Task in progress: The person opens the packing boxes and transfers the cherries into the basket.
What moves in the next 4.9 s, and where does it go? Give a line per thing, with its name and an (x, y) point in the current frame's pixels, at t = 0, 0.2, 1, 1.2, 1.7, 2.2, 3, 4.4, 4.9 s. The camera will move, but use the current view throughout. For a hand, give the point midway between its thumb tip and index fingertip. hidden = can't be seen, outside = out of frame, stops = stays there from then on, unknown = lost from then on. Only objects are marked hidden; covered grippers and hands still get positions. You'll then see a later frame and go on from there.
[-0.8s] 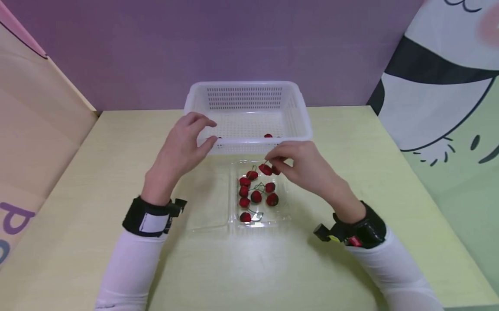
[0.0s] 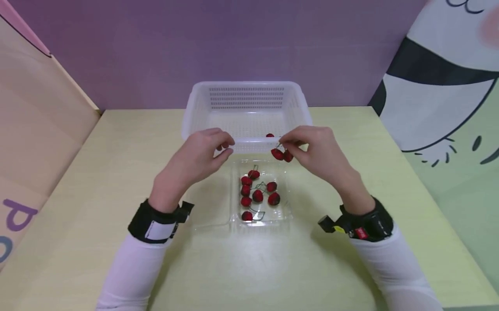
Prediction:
pair of red cherries: (282, 155) (283, 151) (288, 133) (289, 129) (294, 122) (296, 124) (272, 134) stops
left hand: (234, 150) (237, 155) (251, 184) (251, 189) (254, 207) (253, 212) (249, 209) (252, 211) (251, 201)
right hand: (283, 145) (285, 141) (290, 122) (291, 117) (297, 109) (298, 112) (295, 112) (293, 123) (295, 130)

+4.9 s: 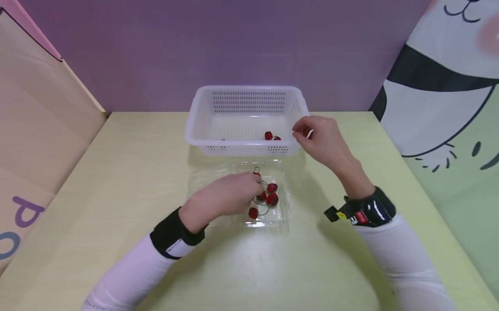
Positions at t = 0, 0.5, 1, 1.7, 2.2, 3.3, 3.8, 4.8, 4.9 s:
pair of red cherries: (253, 206) (251, 190) (248, 177) (243, 159) (238, 153) (220, 130) (218, 130) (216, 140) (216, 140)
left hand: (251, 202) (252, 183) (250, 171) (243, 153) (239, 147) (219, 125) (216, 124) (215, 128) (215, 129)
right hand: (294, 133) (288, 146) (277, 171) (264, 198) (259, 201) (262, 204) (264, 205) (263, 203) (262, 202)

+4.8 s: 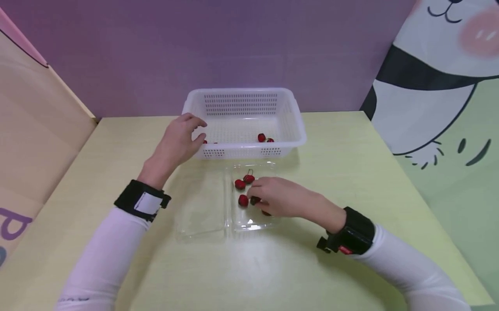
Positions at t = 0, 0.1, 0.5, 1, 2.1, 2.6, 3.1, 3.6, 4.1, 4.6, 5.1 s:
pair of red cherries: (249, 200) (250, 200) (250, 199) (254, 189) (263, 159) (273, 138) (275, 131) (280, 133) (273, 142) stops
left hand: (207, 131) (207, 131) (217, 137) (230, 149) (237, 166) (246, 186) (264, 200) (272, 202) (273, 202) (274, 204) (273, 208)
right hand: (257, 205) (255, 204) (255, 202) (260, 191) (270, 157) (281, 135) (283, 128) (285, 129) (286, 131) (285, 132) (286, 135)

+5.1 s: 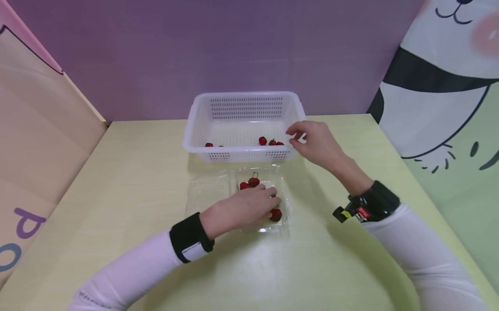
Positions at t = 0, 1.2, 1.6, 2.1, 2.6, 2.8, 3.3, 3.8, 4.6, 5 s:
pair of red cherries: (275, 209) (274, 211) (271, 213) (262, 207) (253, 191) (249, 183) (241, 164) (229, 147) (216, 136) (213, 138)
left hand: (277, 211) (270, 214) (269, 215) (261, 204) (253, 189) (251, 182) (241, 159) (228, 143) (213, 130) (211, 133)
right hand: (290, 137) (285, 146) (276, 156) (267, 170) (263, 174) (260, 175) (257, 180) (252, 183) (252, 179) (257, 181)

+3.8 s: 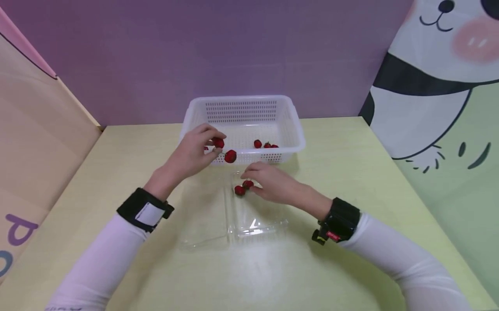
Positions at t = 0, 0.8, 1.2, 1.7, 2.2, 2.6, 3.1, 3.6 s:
pair of red cherries: (225, 149) (212, 138) (209, 141) (210, 148) stops
pair of red cherries: (244, 187) (245, 189) (245, 190) (245, 189) (247, 185) (248, 177) (252, 163) hidden
left hand: (224, 145) (209, 133) (207, 135) (206, 138) (205, 136) (204, 140) (196, 142) (187, 142)
right hand: (247, 185) (248, 181) (252, 183) (254, 184) (254, 181) (256, 174) (261, 160) unknown

